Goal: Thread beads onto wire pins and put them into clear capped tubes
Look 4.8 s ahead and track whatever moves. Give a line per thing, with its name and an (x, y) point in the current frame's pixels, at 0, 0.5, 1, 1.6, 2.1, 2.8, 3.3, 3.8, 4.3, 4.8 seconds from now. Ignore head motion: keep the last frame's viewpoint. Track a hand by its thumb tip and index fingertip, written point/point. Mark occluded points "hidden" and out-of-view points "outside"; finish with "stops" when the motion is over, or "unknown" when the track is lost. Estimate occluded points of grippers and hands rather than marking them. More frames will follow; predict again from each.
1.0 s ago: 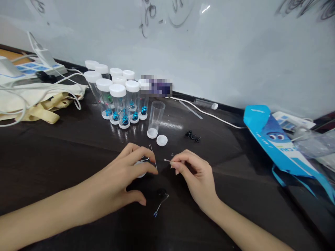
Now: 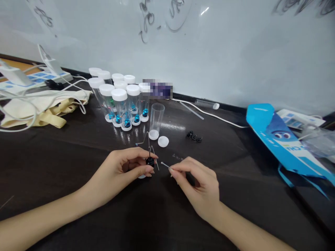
small silver hex key: (167, 166) (162, 173) (161, 173) (161, 173) (161, 176) (164, 175) (161, 174) (178, 158) (182, 151) (179, 155)
black bead with blue-tipped bent wire pin: (150, 160) (150, 166) (150, 168) (150, 170) (154, 173) (150, 178) (145, 173) (157, 155) (162, 153) (161, 156)
left hand: (153, 167)/(159, 158) (155, 174)/(154, 169) (155, 176)/(153, 169) (155, 179)/(157, 168) (153, 178)/(158, 171) (153, 176)/(159, 177) (153, 176)/(157, 175) (170, 158)/(169, 160) (177, 157)/(175, 156) (176, 161)/(174, 160)
right hand: (175, 170)/(171, 175) (171, 180)/(165, 180) (171, 180)/(164, 179) (171, 180)/(163, 178) (168, 182)/(162, 183) (163, 177)/(161, 174) (168, 178)/(161, 181) (188, 160)/(179, 165) (188, 152)/(181, 153) (185, 156)/(181, 159)

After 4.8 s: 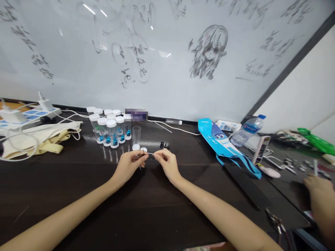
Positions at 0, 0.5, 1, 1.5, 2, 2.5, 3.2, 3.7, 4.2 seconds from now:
small silver hex key: (152, 154) (151, 155) (150, 156) (150, 158) (150, 157) (151, 156) (152, 154) (158, 153) (161, 159)
black bead with blue-tipped bent wire pin: (140, 155) (140, 155) (140, 155) (140, 155) (140, 156) (140, 155) (143, 152) (150, 150) (152, 160)
left hand: (149, 156)/(149, 157) (148, 155)/(148, 155) (148, 155)/(148, 157) (148, 156)/(147, 157) (148, 155)/(148, 157) (148, 156)/(148, 156) (147, 152)/(148, 150) (155, 151)/(155, 148) (156, 159)/(156, 156)
right hand: (155, 154)/(153, 157) (155, 155)/(153, 158) (153, 157)/(151, 159) (151, 159)/(150, 161) (152, 158)/(151, 161) (152, 158)/(152, 160) (155, 155)/(154, 159) (158, 154)/(155, 156) (162, 160)/(163, 163)

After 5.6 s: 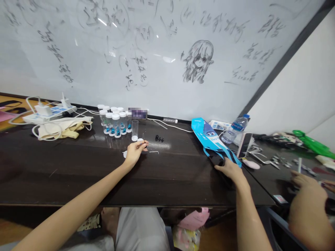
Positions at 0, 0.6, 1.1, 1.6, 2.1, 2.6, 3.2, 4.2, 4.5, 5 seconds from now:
small silver hex key: (154, 152) (154, 152) (151, 151) (150, 158) (149, 155) (152, 147) (145, 146) (141, 153) stops
black bead with blue-tipped bent wire pin: (144, 145) (144, 145) (145, 147) (146, 147) (146, 148) (147, 147) (138, 157) (136, 156) stops
left hand: (147, 144)/(148, 143) (147, 144)/(148, 143) (149, 146)/(149, 145) (150, 148)/(150, 146) (150, 149)/(149, 146) (151, 150)/(150, 148) (141, 161)/(142, 159) (137, 157)/(139, 155) stops

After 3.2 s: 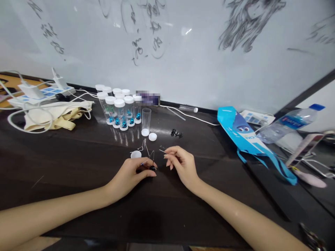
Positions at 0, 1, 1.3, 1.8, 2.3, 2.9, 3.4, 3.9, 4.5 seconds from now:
small silver hex key: (163, 151) (157, 162) (156, 162) (156, 162) (157, 164) (155, 159) (155, 162) (155, 162) (157, 164)
black bead with blue-tipped bent wire pin: (153, 167) (149, 163) (148, 163) (149, 162) (149, 164) (146, 159) (147, 163) stops
left hand: (157, 173)/(158, 171) (151, 165)/(153, 162) (152, 166)/(153, 164) (153, 166)/(154, 165) (153, 167)/(156, 166) (153, 161)/(154, 163) (153, 166)/(155, 166) stops
right hand: (167, 154)/(165, 155) (163, 164)/(161, 165) (163, 165)/(160, 166) (163, 164)/(160, 166) (161, 166)/(160, 172) (161, 169)/(156, 160) (164, 168)/(156, 163) (161, 167)/(158, 166) (163, 167)/(160, 167)

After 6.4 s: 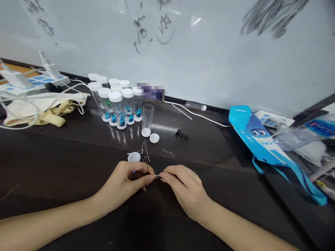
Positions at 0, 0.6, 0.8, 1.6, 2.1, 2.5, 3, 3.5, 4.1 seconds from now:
left hand: (157, 176)/(158, 181) (156, 179)/(158, 180) (157, 182)/(160, 180) (156, 170)/(154, 176) (156, 172)/(155, 176) (156, 175)/(155, 171) (156, 176)/(155, 180) (157, 178)/(156, 181) (157, 178)/(156, 182)
right hand: (167, 180)/(160, 177) (168, 183)/(160, 179) (170, 181)/(159, 183) (169, 180)/(157, 167) (168, 181)/(156, 171) (169, 183)/(156, 173) (166, 180)/(159, 173) (166, 181)/(159, 178) (165, 179)/(161, 180)

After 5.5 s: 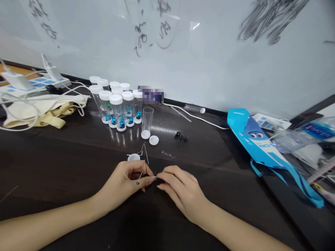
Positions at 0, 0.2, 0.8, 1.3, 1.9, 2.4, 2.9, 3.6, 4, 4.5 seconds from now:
small silver hex key: (157, 177) (157, 177) (159, 179) (157, 172) (159, 180) (161, 177) (168, 153) hidden hidden hidden
black bead with blue-tipped bent wire pin: (145, 175) (146, 174) (148, 176) (145, 169) (148, 176) (151, 176) (150, 167) (155, 182) (155, 184) (153, 173)
left hand: (156, 179)/(154, 183) (156, 177)/(153, 180) (157, 183)/(156, 181) (155, 172)/(152, 175) (157, 182)/(155, 182) (157, 186)/(152, 181) (153, 170)/(158, 170) (163, 193)/(161, 187) (162, 190)/(165, 187) (154, 180)/(156, 170)
right hand: (163, 182)/(158, 178) (168, 182)/(159, 178) (165, 180)/(160, 184) (164, 182)/(159, 174) (169, 182)/(158, 178) (171, 181)/(161, 177) (180, 154)/(173, 156) (157, 103)/(154, 98) (193, 135)/(191, 134) (189, 139)/(189, 141)

